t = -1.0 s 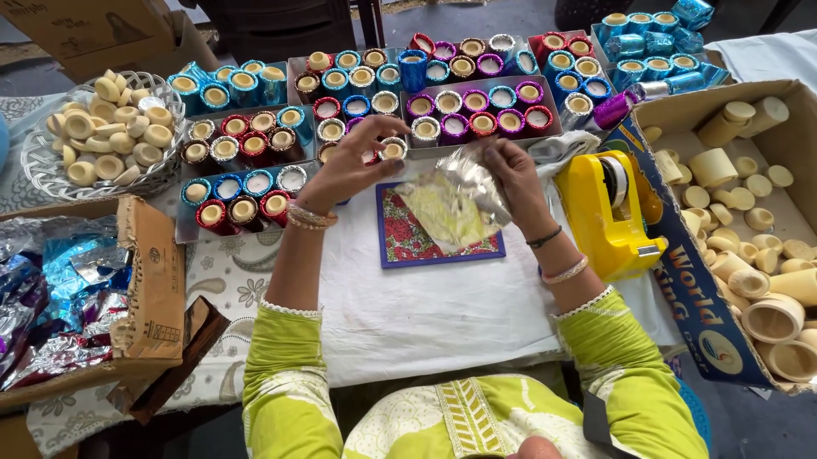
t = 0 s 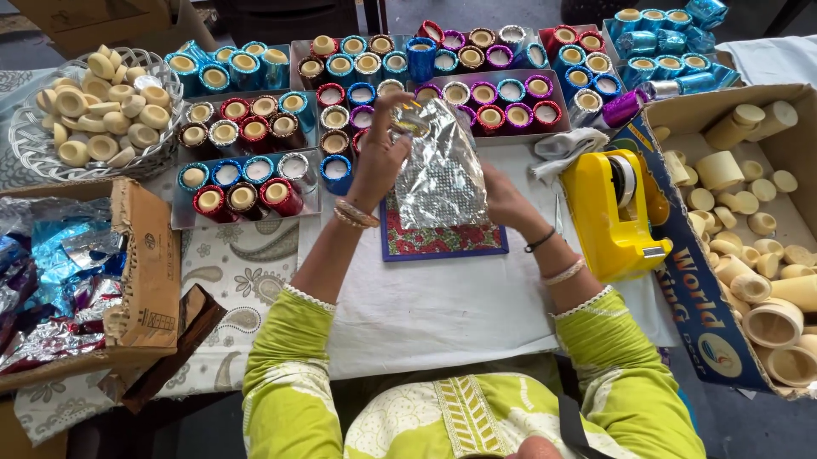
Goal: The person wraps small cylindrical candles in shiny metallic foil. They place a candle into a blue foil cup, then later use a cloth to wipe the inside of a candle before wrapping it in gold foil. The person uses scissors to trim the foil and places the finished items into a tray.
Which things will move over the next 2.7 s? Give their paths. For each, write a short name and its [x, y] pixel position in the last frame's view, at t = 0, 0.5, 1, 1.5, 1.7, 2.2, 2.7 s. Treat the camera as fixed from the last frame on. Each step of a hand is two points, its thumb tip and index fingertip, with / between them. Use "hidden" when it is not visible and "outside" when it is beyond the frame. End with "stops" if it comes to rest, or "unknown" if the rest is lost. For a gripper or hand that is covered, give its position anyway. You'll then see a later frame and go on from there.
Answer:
shiny silver foil sheet: [438, 168] [455, 202] [448, 211] [448, 214] stops
cream cylindrical candle: hidden [489, 145] [446, 194] stops
left hand: [407, 140]/[408, 99] [430, 168]/[443, 147] [424, 169]/[431, 146] [424, 172]/[437, 157] [432, 172]/[442, 164] [424, 178]/[434, 176] [418, 189]/[427, 185]
right hand: [455, 206]/[454, 172] [475, 163]/[504, 126] [454, 212]/[447, 178] [448, 203]/[450, 174] [449, 202]/[453, 173] [453, 203]/[462, 180] [453, 204]/[455, 184]

